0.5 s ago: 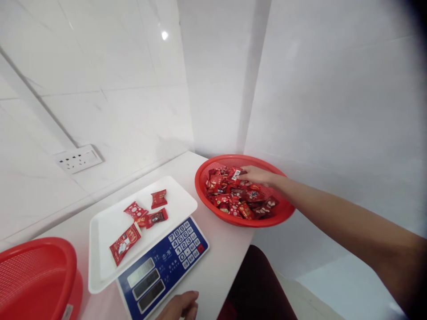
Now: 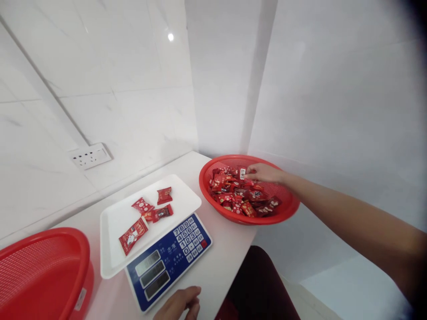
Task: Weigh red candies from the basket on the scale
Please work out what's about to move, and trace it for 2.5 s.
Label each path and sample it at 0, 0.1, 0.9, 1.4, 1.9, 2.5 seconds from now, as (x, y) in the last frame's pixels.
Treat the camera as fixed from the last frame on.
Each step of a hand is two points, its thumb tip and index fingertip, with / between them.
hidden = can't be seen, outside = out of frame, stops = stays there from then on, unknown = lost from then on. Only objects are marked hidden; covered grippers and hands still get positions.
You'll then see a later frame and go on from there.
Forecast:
small red candy packet: hidden hidden hidden (209, 242) (213, 313) (207, 306)
right hand: (242, 178)/(249, 179) (243, 178)/(249, 179) (168, 200)/(173, 202) (202, 253)/(191, 240) outside/(190, 283) (209, 311)/(208, 319)

